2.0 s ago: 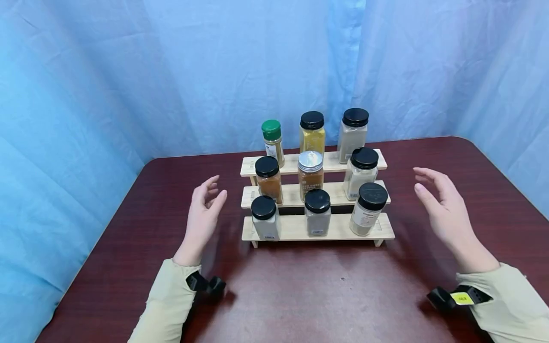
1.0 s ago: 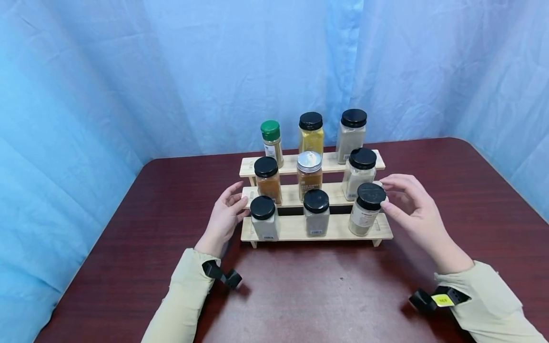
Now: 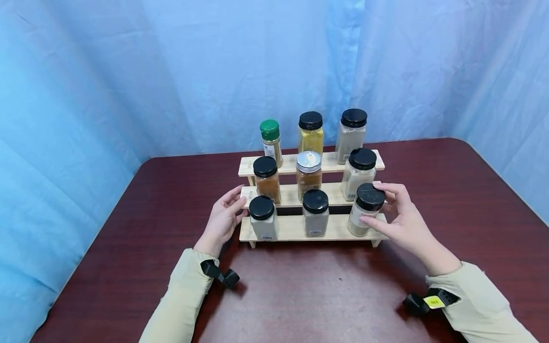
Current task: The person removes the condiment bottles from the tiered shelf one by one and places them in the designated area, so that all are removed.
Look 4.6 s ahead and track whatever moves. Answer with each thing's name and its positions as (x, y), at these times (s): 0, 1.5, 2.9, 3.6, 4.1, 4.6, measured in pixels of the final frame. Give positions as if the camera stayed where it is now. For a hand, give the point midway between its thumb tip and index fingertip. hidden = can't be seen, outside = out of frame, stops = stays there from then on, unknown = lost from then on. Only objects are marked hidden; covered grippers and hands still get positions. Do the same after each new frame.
round black-lidded spice jar with white label: (365, 210) (369, 207) (412, 181) (400, 172) (397, 167) (398, 166)
right hand: (372, 203) (379, 200) (423, 175) (407, 166) (404, 161) (406, 159)

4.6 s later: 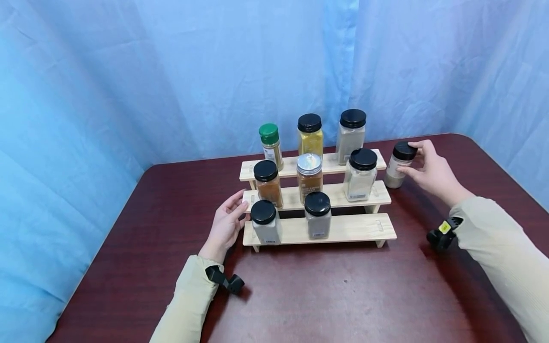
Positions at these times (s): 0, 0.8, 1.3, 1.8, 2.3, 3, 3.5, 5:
right hand: (408, 157) (408, 159) (427, 154) (433, 154) (394, 177) (345, 209) (331, 212) (324, 213)

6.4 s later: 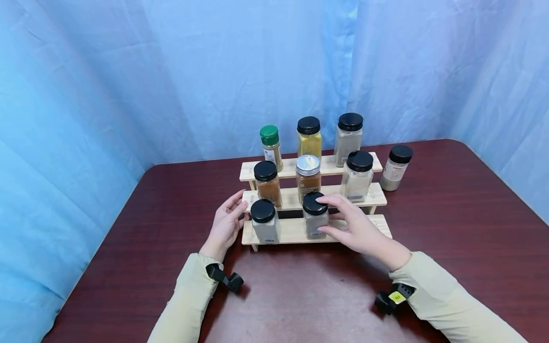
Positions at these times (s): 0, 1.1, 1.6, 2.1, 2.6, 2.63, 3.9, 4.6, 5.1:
square black-lidded jar of dark gray spice: (316, 215) (335, 216) (356, 218) (385, 215) (403, 208) (405, 208) (429, 188) (424, 175) (420, 174)
right hand: (322, 214) (342, 217) (365, 219) (394, 215) (415, 208) (416, 208) (437, 183) (437, 172) (431, 171)

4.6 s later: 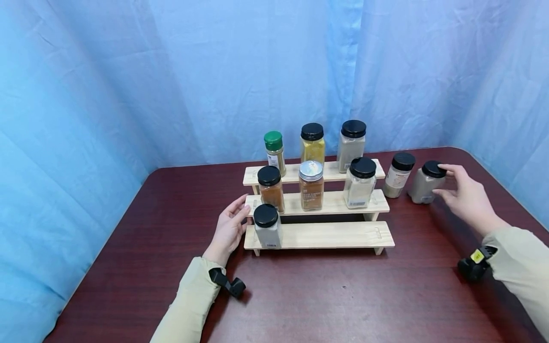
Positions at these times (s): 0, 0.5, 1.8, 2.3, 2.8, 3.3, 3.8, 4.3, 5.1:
right hand: (440, 179) (434, 178) (433, 173) (448, 162) (424, 171) (362, 196) (326, 207) (292, 218) (270, 227)

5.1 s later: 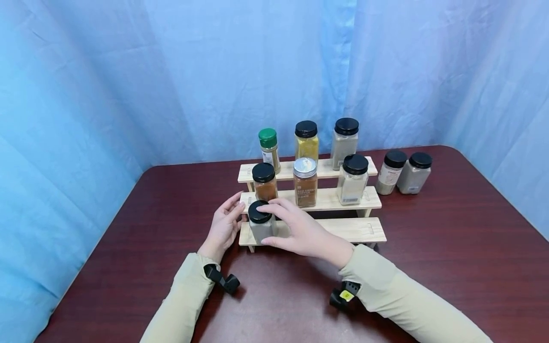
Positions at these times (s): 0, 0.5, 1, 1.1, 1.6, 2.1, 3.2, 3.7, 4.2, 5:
square black-lidded jar of light gray spice: (262, 223) (262, 222) (262, 223) (262, 223) (265, 227) (290, 230) (362, 227) (387, 225) (409, 220) (425, 213)
right hand: (265, 223) (265, 222) (265, 222) (266, 222) (269, 226) (294, 232) (367, 227) (394, 225) (417, 218) (432, 210)

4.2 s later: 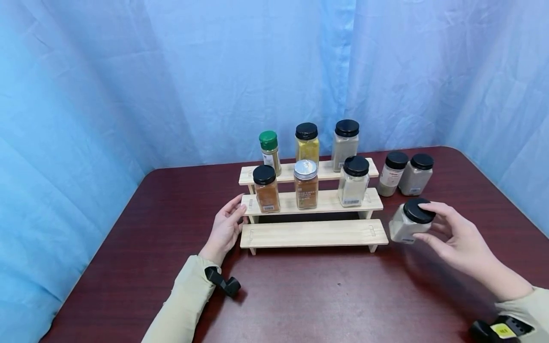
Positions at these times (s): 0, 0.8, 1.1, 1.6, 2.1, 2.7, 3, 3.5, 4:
square black-lidded jar of light gray spice: (411, 221) (427, 214) (438, 206) (450, 195) (451, 188) (448, 177) stops
right hand: (418, 219) (434, 211) (447, 203) (458, 189) (460, 183) (459, 173) stops

